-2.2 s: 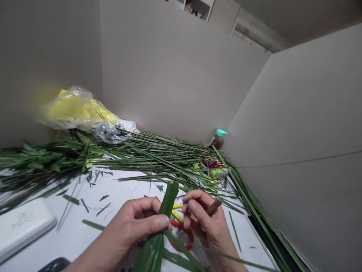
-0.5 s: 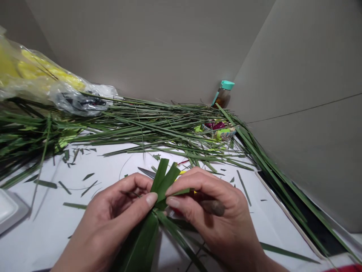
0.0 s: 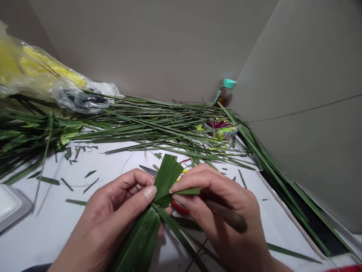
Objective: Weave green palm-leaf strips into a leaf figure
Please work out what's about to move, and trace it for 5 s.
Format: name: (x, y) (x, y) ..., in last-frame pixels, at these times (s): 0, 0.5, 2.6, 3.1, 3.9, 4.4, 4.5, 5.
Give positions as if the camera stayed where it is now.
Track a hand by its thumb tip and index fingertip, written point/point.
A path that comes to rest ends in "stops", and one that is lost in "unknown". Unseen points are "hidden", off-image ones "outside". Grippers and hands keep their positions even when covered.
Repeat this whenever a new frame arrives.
green palm-leaf figure: (154, 206) (158, 209) (165, 221) (165, 220) (147, 206) (147, 207) (148, 207) (150, 209)
wooden-handled awl: (222, 213) (222, 217) (215, 206) (214, 204) (223, 209) (213, 197) (213, 196) (214, 195)
left hand: (157, 176)/(157, 177) (169, 204)/(156, 200) (173, 199)/(162, 202) (181, 183)/(177, 176) (160, 184)/(152, 189) (164, 188)/(156, 183) (163, 187)/(158, 183) (164, 195)/(153, 186)
right hand: (175, 190)/(170, 197) (174, 194)/(178, 192) (177, 191)/(190, 199) (174, 189)/(190, 197) (174, 203)/(182, 204) (171, 197)/(175, 194) (170, 197)/(177, 196) (171, 194)/(175, 194)

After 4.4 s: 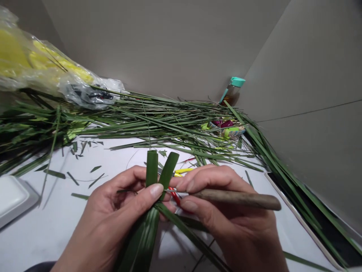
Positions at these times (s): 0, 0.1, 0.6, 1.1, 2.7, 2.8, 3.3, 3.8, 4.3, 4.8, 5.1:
wooden-handled awl: (226, 197) (227, 196) (228, 195) (229, 196) hidden hidden (171, 252) (212, 211) (220, 186) (211, 224) (219, 200)
left hand: (172, 186)/(164, 180) (170, 185)/(165, 181) (171, 192)/(160, 184) (173, 195)/(164, 183) unknown
right hand: (179, 196)/(186, 192) (179, 195)/(187, 195) (180, 192)/(186, 192) (182, 193)/(188, 196) (167, 210)/(155, 215) (168, 209)/(155, 217) (174, 211)/(155, 217) (180, 198)/(173, 206) (185, 187)/(188, 192) (171, 212)/(169, 206) (180, 191)/(178, 199)

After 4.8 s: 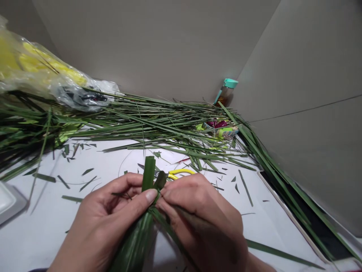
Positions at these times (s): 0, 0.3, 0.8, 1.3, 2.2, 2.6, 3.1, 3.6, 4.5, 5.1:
wooden-handled awl: (198, 224) (206, 201) (215, 196) (205, 178) (209, 187) (210, 191) (208, 190) (205, 195) (163, 241) (196, 191)
left hand: (161, 185)/(148, 185) (162, 188)/(152, 188) (165, 188)/(155, 183) (161, 194)/(155, 190) (164, 190)/(159, 189) (165, 189)/(157, 182) (168, 199)/(152, 186) (162, 187)/(151, 176) unknown
right hand: (160, 214)/(156, 208) (169, 192)/(166, 201) (170, 194)/(173, 198) (173, 181)/(178, 181) (171, 190)/(179, 193) (168, 190)/(174, 194) (171, 190)/(174, 196) (170, 192)/(170, 198) (164, 208)/(147, 216) (169, 188)/(168, 194)

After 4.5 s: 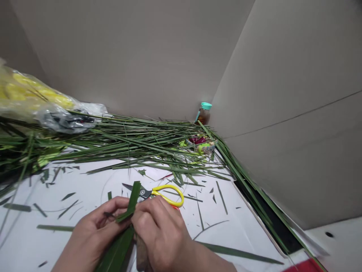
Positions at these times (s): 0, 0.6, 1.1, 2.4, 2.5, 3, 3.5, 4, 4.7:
wooden-handled awl: (142, 255) (170, 203) (174, 191) (169, 228) (175, 219) (179, 210) stops
right hand: (145, 223)/(128, 233) (149, 203)/(147, 208) (149, 195)/(159, 197) (134, 230)/(130, 223) (139, 220)/(138, 215) (147, 212)/(146, 210) stops

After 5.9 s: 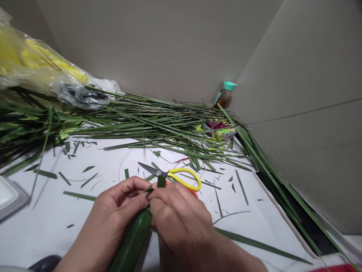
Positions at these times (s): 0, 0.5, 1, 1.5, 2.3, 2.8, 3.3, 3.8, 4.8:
green palm-leaf figure: (145, 212) (147, 210) (153, 207) (154, 207) (154, 210) (154, 211) (154, 212) (153, 211) (147, 214)
wooden-handled awl: (165, 255) (168, 248) (202, 188) (210, 183) (210, 191) (209, 188) (207, 185) (205, 188) hidden
left hand: (161, 188)/(151, 192) (162, 193)/(154, 192) (166, 184)/(160, 181) (165, 190)/(156, 187) (168, 190)/(163, 191) (167, 192)/(163, 193) (167, 191)/(161, 192) (166, 183)/(161, 181) (166, 190)/(154, 199)
right hand: (163, 216)/(140, 212) (163, 211)/(143, 210) (172, 187)/(169, 192) (175, 184)/(177, 190) (171, 189)/(173, 190) (170, 191)/(173, 192) (166, 186)/(173, 191) (170, 190)/(172, 193) (160, 215)/(141, 219)

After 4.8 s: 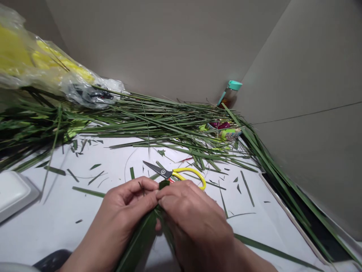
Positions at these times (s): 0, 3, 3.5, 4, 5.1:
green palm-leaf figure: (154, 212) (158, 214) (158, 213) (156, 212) (134, 179)
left hand: (173, 189)/(160, 197) (161, 191)/(160, 193) (158, 197)/(160, 207) (160, 191)/(163, 200) (149, 162)/(142, 158)
right hand: (166, 213)/(149, 216) (175, 202)/(165, 222) unknown

